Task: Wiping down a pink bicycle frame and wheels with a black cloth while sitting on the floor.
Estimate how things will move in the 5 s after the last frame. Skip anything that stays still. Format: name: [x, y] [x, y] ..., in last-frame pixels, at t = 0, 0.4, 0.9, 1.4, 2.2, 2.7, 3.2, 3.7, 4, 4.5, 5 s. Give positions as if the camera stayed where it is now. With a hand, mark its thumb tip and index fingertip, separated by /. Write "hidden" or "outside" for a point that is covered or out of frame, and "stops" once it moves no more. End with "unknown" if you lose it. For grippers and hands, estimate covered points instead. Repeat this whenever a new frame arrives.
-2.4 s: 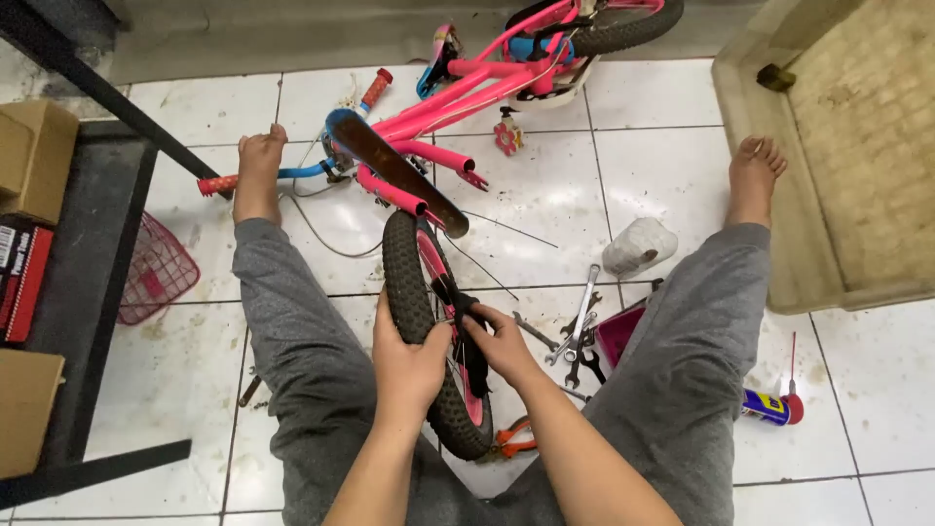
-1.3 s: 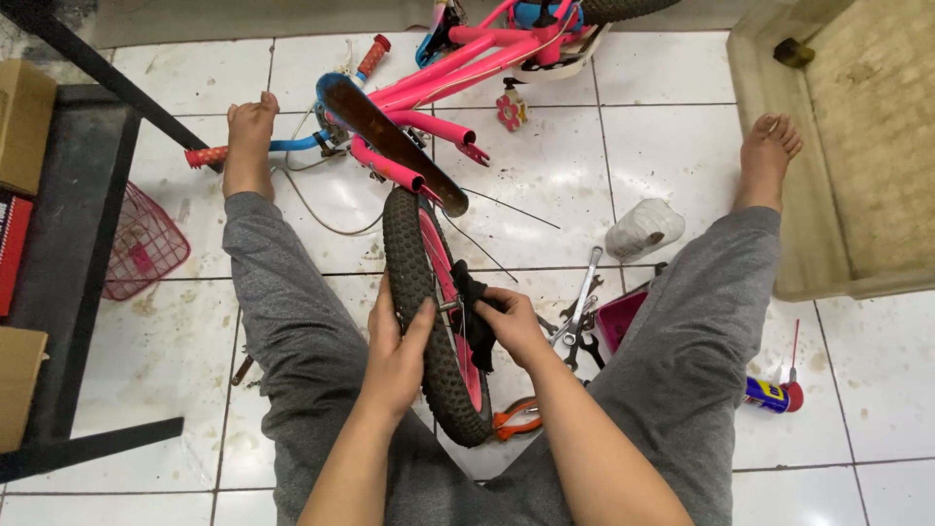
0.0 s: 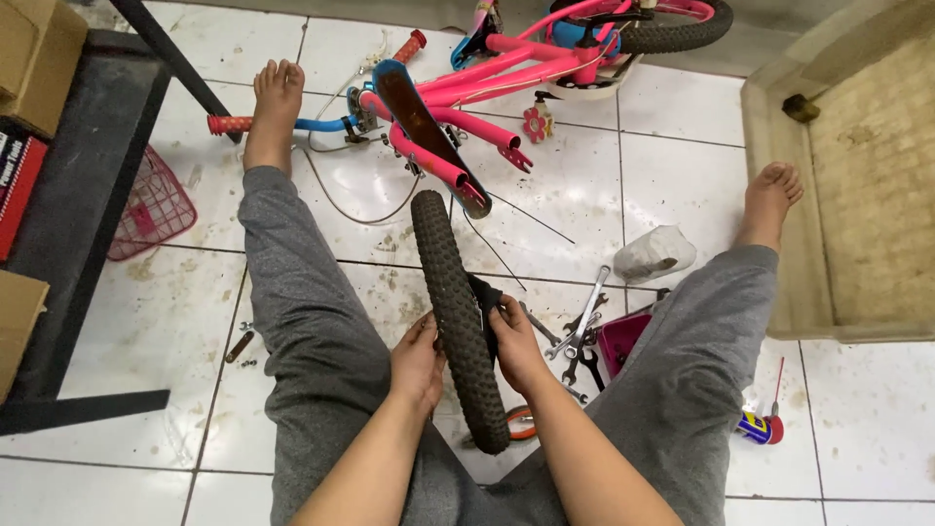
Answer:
bicycle wheel with pink rim and black tire: [459, 321] [475, 305] [473, 307] [477, 304] [476, 298] [481, 303] [477, 299] [474, 299] [472, 299] [456, 305] [440, 312]
black cloth: [486, 302] [475, 331] [481, 331] [486, 332] [482, 319] [485, 324] [479, 319] [474, 319] [472, 321] [490, 293] [494, 289]
left hand: [431, 317]/[435, 312] [437, 308]/[439, 308] [439, 311]/[438, 316] [446, 313]/[436, 308] [437, 307]/[436, 308] [445, 314]/[442, 310] [442, 308]/[439, 306] [442, 310]/[432, 297] [439, 310]/[432, 301] [524, 381]/[440, 281] [469, 360]/[414, 295]
right hand: [489, 308]/[485, 297] [487, 304]/[496, 289] [503, 301]/[512, 286] [529, 338]/[534, 322] [530, 343]/[534, 326] [526, 338]/[530, 321] [527, 338]/[530, 320] [480, 304]/[486, 285] [483, 303]/[489, 284] [481, 300]/[486, 292] [520, 284]/[514, 274]

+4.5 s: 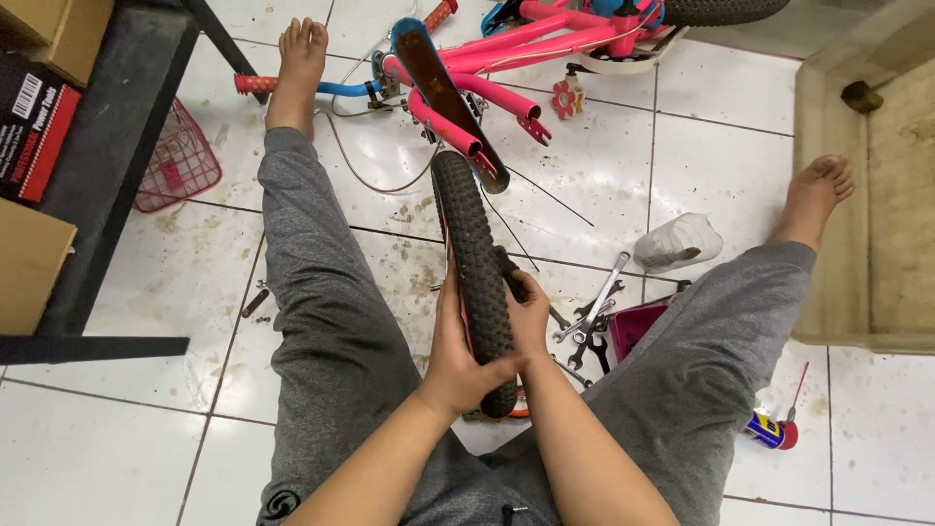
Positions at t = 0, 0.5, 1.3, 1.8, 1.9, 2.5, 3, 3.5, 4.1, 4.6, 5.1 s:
bicycle wheel with pink rim and black tire: [475, 281] [459, 284] [461, 290] [454, 292] [453, 292] [453, 290] [455, 286] [455, 278] [462, 283] [460, 280] [446, 279]
black cloth: [510, 273] [514, 268] [484, 234] [470, 247] [489, 246] [472, 224] [522, 252] [487, 259] [495, 296] [484, 350] [475, 353]
left hand: [539, 358]/[462, 253] [485, 334]/[434, 266] [470, 342]/[455, 289] [460, 340]/[447, 290] [457, 337]/[449, 292] [455, 333]/[453, 290] [463, 333]/[452, 274] [455, 325]/[454, 286] [464, 327]/[455, 277] [462, 323]/[457, 284] [465, 284]/[417, 260]
right hand: [500, 279]/[506, 272] [542, 266]/[536, 255] [462, 286]/[462, 261] [473, 284]/[466, 268] [501, 265]/[498, 248] [475, 228]/[462, 239] [563, 230]/[549, 227] [478, 308]/[470, 298] [479, 329]/[474, 322] [478, 356]/[472, 354] [472, 315]/[457, 323]

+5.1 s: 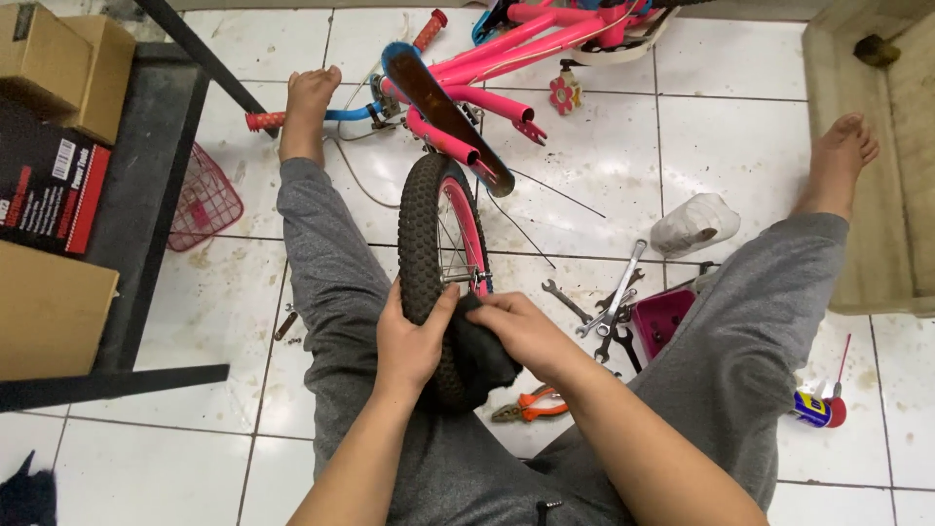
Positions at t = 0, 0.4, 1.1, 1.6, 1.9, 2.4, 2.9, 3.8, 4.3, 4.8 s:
black cloth: [479, 352] [474, 206] [476, 239] [474, 261] [485, 264] [467, 239] [502, 226] [481, 252] [556, 285] [542, 311]
left hand: [460, 286]/[416, 267] [468, 305]/[449, 287] [443, 315]/[436, 301] [450, 309]/[436, 275] [454, 313]/[441, 276] [449, 312]/[434, 279] [455, 313]/[442, 287] [460, 312]/[444, 277] stops
right hand: [473, 315]/[460, 324] [469, 220]/[456, 196] [521, 237]/[498, 226] [454, 278]/[449, 279] [468, 269]/[456, 264] [479, 257]/[460, 247] [482, 224]/[481, 214] [479, 242]/[491, 236] [575, 248]/[565, 258] [594, 300]/[617, 289]

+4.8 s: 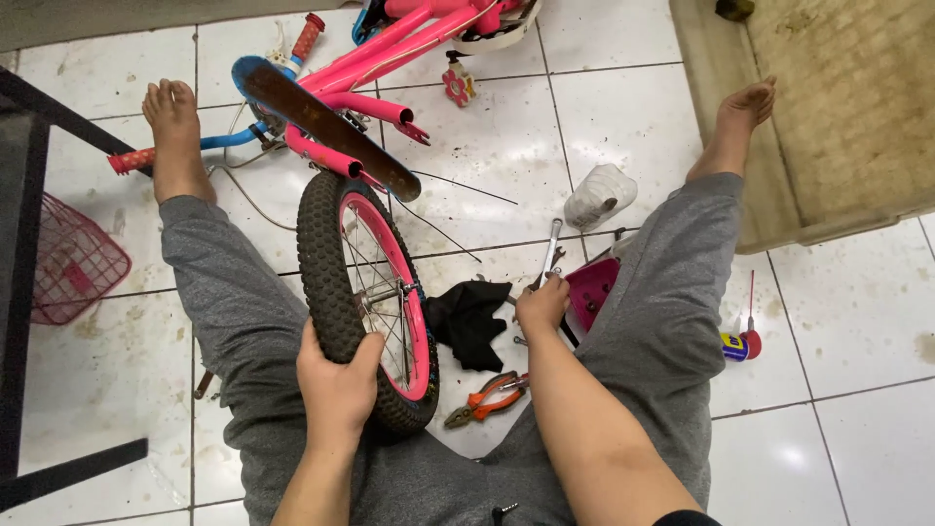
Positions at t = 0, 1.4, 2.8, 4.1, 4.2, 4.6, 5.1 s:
bicycle wheel with pink rim and black tire: [367, 302] [370, 301] [373, 311] [375, 322] [374, 319] [372, 321] [378, 329]
black cloth: [469, 320] [469, 320] [463, 334] [405, 323] [405, 316] [373, 273] [392, 276]
long silver wrench: [546, 263] [674, 261] hidden hidden hidden hidden hidden
left hand: [372, 339]/[353, 315] [377, 329]/[354, 297] [382, 334]/[351, 302] [393, 343]/[341, 301] [395, 341]/[343, 298] [393, 350]/[345, 302] [391, 358]/[351, 310]
right hand: [529, 291]/[549, 277] [677, 319]/[681, 305] [464, 348]/[466, 301] [419, 295]/[425, 283] [424, 292]/[429, 277] [399, 280]/[395, 260] [429, 269]/[421, 254]

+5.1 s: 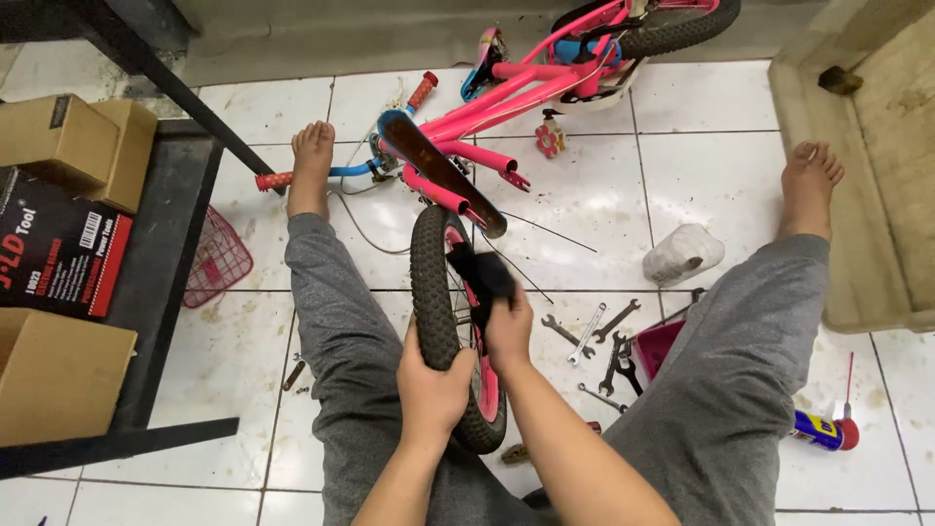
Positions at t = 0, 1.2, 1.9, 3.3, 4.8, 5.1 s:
bicycle wheel with pink rim and black tire: [456, 327] [454, 322] [450, 331] [449, 324] [480, 308] [478, 311]
black cloth: [481, 278] [498, 304] [513, 326] [486, 322] [466, 289] [465, 291]
left hand: [464, 354]/[434, 308] [459, 351]/[442, 316] [453, 358]/[436, 319] [422, 335]/[430, 329] [446, 312]/[448, 310] [449, 315]/[450, 315]
right hand: [500, 286]/[494, 273] [500, 311]/[493, 303] [524, 318]/[517, 303] [496, 319]/[496, 312] [493, 294]/[520, 287] [491, 296]/[513, 289]

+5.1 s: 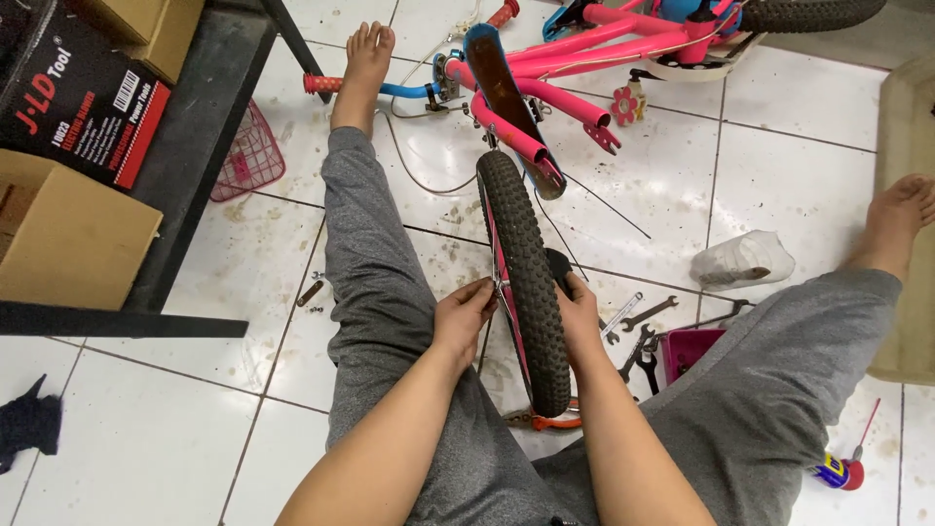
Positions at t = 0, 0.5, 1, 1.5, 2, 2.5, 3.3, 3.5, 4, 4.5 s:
bicycle wheel with pink rim and black tire: [523, 283] [533, 283] [528, 283] [514, 287] [509, 285] [497, 286] [479, 303] [481, 305] [481, 298] [513, 279]
black cloth: [558, 270] [568, 266] [563, 267] [547, 279] [548, 287] [540, 295] [563, 339] [563, 345] [565, 340] [602, 323]
left hand: [491, 281]/[489, 281] [492, 283]/[486, 274] [480, 281]/[476, 275] [506, 268]/[473, 255] [494, 284]/[482, 263] [461, 261]/[463, 235] [468, 307]/[430, 272] [468, 310]/[423, 277] [447, 296]/[418, 274] [453, 290]/[409, 280]
right hand: [544, 271]/[564, 268] [550, 280]/[561, 266] [553, 283]/[566, 272] [551, 282]/[558, 275] [548, 283]/[551, 273] [536, 290]/[541, 285] [558, 308]/[564, 319] [547, 330]/[562, 328] [553, 327]/[566, 327] [594, 311]/[615, 310]

